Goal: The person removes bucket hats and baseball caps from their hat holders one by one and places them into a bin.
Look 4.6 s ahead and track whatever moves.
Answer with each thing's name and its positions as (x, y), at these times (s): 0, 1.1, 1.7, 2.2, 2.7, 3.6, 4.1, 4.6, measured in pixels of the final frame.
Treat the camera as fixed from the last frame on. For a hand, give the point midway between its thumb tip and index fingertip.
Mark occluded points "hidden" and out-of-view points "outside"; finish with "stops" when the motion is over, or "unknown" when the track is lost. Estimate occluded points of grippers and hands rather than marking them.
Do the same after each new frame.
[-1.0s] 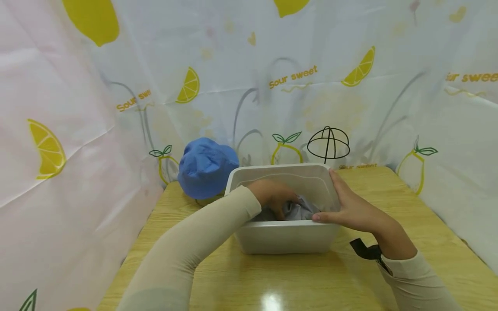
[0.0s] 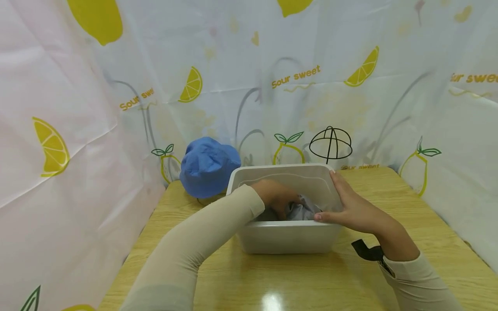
gray hat: (296, 210) (282, 204) stops
left hand: (291, 216) (280, 177) (255, 155) (239, 146) (224, 141) (215, 148) (214, 153) (213, 153)

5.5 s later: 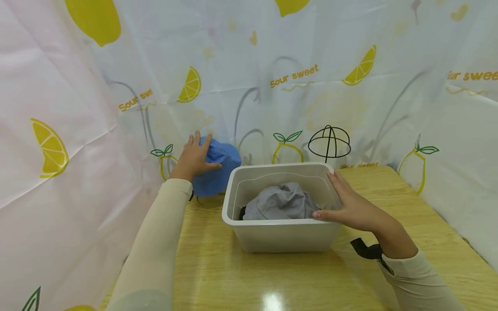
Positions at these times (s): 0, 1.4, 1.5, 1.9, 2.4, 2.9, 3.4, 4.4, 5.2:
blue bucket hat: (212, 167) (214, 165) (213, 165) (213, 158) (213, 157) (211, 161) (209, 157) (205, 149) (204, 140)
left hand: (211, 150) (209, 150) (208, 149) (205, 143) (202, 144) (198, 148) (195, 141) (189, 128) (183, 121)

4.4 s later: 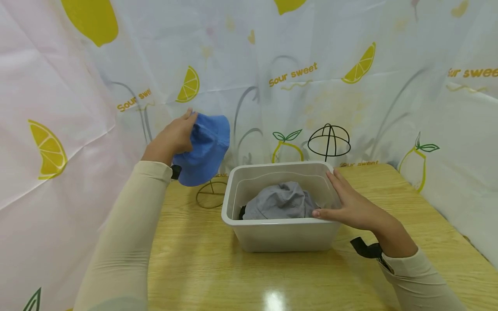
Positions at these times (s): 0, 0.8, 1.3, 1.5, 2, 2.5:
blue bucket hat: (204, 149) (203, 140) (203, 130) (203, 126) (212, 121) (223, 120)
left hand: (188, 128) (182, 121) (182, 109) (180, 105) (189, 99) (200, 99)

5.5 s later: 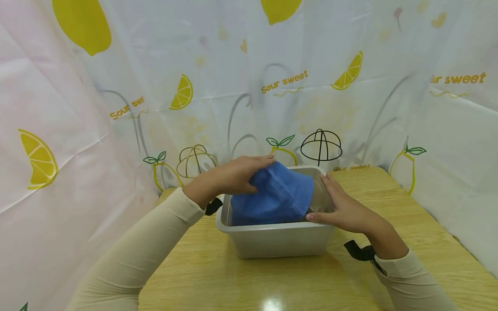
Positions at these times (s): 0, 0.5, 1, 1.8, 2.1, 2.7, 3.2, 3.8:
blue bucket hat: (272, 195) (273, 196) (276, 201) (280, 205) (281, 207) stops
left hand: (263, 176) (269, 190) (274, 200) (285, 211) (288, 214) stops

